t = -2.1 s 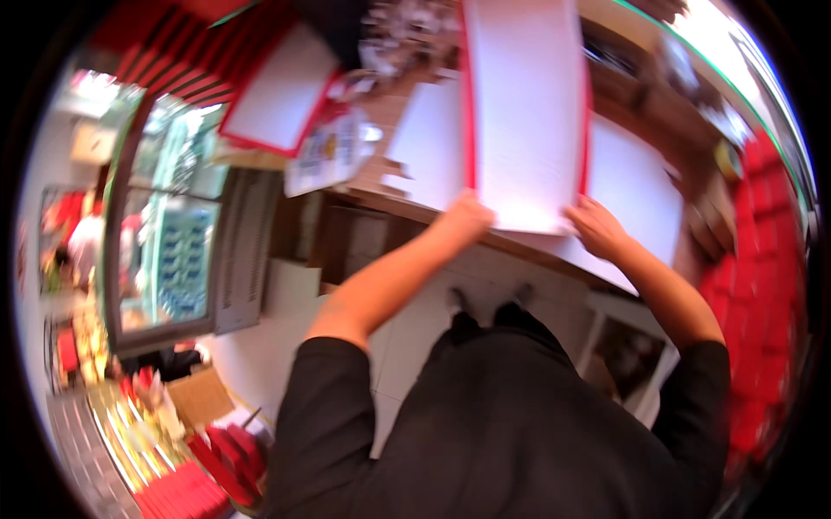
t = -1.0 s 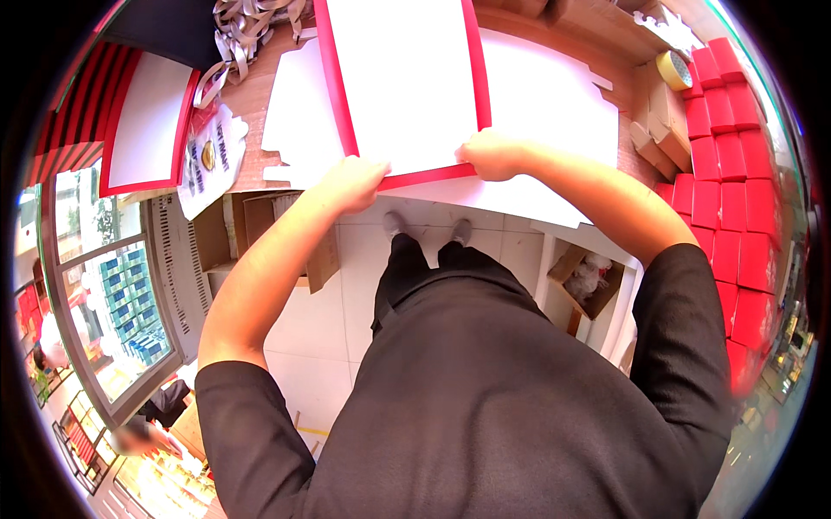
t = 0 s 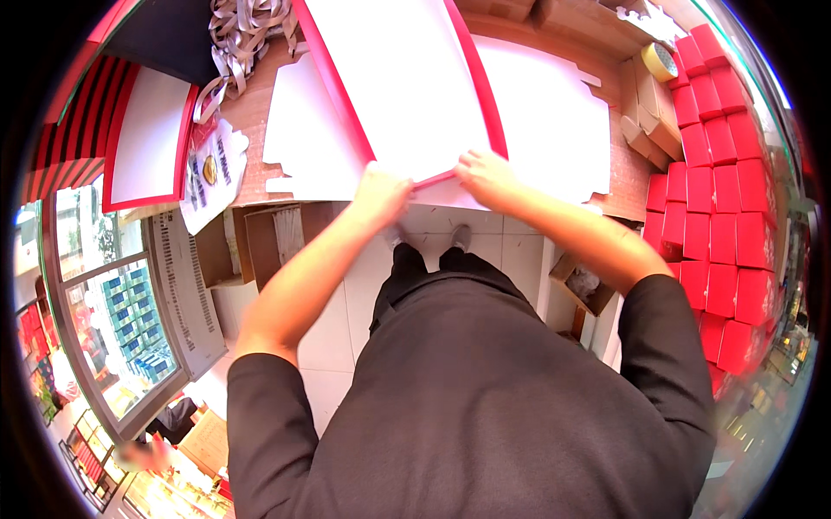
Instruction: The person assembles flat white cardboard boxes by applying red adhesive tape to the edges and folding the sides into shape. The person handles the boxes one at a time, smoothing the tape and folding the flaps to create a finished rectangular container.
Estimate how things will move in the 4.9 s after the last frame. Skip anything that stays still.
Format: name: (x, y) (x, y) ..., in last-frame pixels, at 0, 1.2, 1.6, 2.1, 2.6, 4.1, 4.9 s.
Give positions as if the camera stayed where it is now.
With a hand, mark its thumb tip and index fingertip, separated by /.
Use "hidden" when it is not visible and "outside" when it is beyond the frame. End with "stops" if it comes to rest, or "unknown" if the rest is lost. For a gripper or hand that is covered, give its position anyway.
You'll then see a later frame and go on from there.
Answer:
long white cardboard box tray with red edges: (396, 62) (393, 59) (361, 36) (354, 45) (350, 52) (334, 104) (425, 105)
left hand: (410, 198)/(398, 195) (399, 207)/(390, 201) (401, 192)/(406, 181) (411, 182)/(411, 178) (405, 188)/(407, 183) (353, 264)/(353, 260) (261, 252)/(255, 244)
right hand: (469, 182)/(465, 179) (454, 188)/(449, 184) (430, 187)/(424, 183) (429, 176)/(436, 176) (448, 185)/(434, 174) (453, 99)/(434, 94) (473, 194)/(464, 164)

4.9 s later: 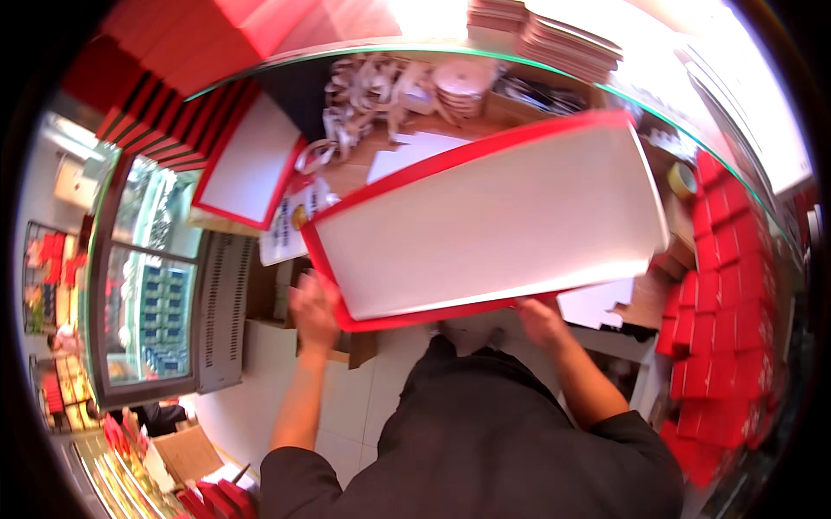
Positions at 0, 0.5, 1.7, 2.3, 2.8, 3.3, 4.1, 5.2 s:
long white cardboard box tray with red edges: (493, 218) (492, 216) (451, 180) (454, 182) (454, 174) (450, 176) (447, 177) (453, 190)
left hand: (329, 301)/(327, 293) (437, 311)/(440, 316) (409, 276)/(408, 281) (414, 269)/(406, 269) (419, 286)/(422, 278) (415, 289)/(420, 282) (392, 280)/(395, 275) (409, 289)/(414, 285)
right hand: (518, 296)/(514, 270) (594, 242)/(593, 232) (513, 257)/(518, 242) (516, 264)/(518, 252) (534, 271)/(528, 265) (538, 265)/(530, 261) (526, 267)/(521, 264) (514, 279)/(507, 275)

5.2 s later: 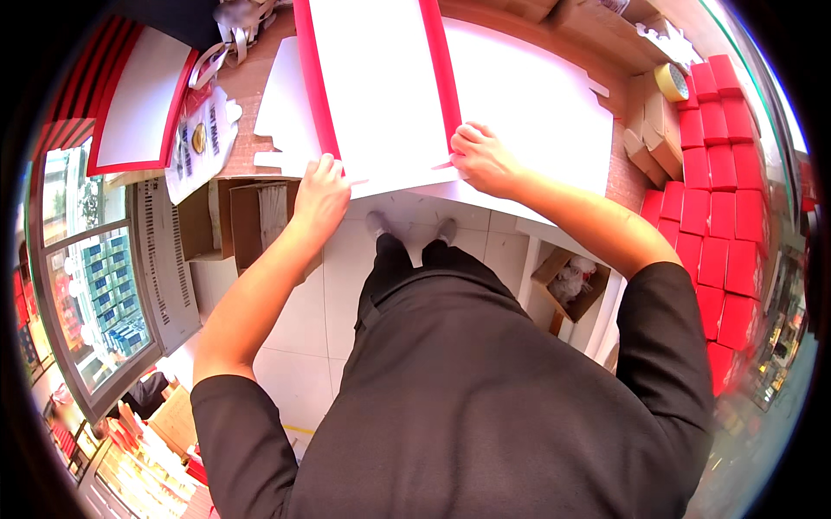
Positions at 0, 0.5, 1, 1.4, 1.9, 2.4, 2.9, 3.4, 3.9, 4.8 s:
long white cardboard box tray with red edges: (377, 65) (379, 75) (375, 56) (378, 54) (379, 47) (399, 53) (395, 57) (393, 55) (355, 38) (345, 39)
left hand: (335, 191)/(340, 185) (341, 193)/(348, 190) (345, 176)/(355, 168) (359, 171)/(358, 167) (376, 185)/(375, 185) (392, 181)/(409, 167) (393, 187)/(398, 183) (405, 199)/(401, 186) (347, 184)/(344, 170) (372, 174)/(376, 169)
right hand: (463, 166)/(455, 162) (463, 171)/(454, 170) (459, 151)/(453, 155) (445, 153)/(446, 147) (458, 169)/(455, 167) (451, 172)/(442, 172) (448, 171)/(443, 173) (445, 176)/(438, 176) (419, 174)/(412, 168) (425, 184)/(421, 163)

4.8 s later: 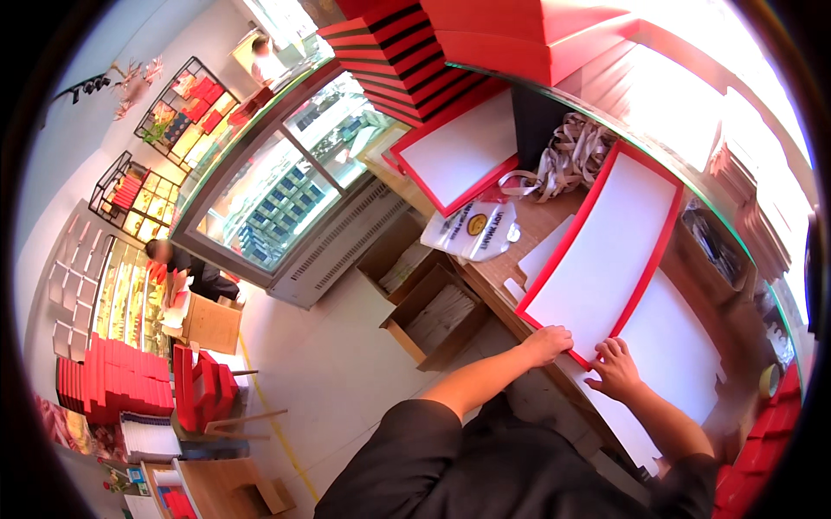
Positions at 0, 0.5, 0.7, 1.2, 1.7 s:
long white cardboard box tray with red edges: (609, 249) (609, 250) (601, 263) (458, 227) (442, 142)
left hand: (557, 350)/(563, 348) (523, 294)/(515, 292) (507, 325)/(502, 320) (402, 358)/(392, 343) (409, 199)/(402, 186)
right hand: (585, 381)/(594, 366) (616, 327)/(618, 326) (603, 350)/(600, 347) (505, 308)/(500, 298) (466, 192)/(462, 197)

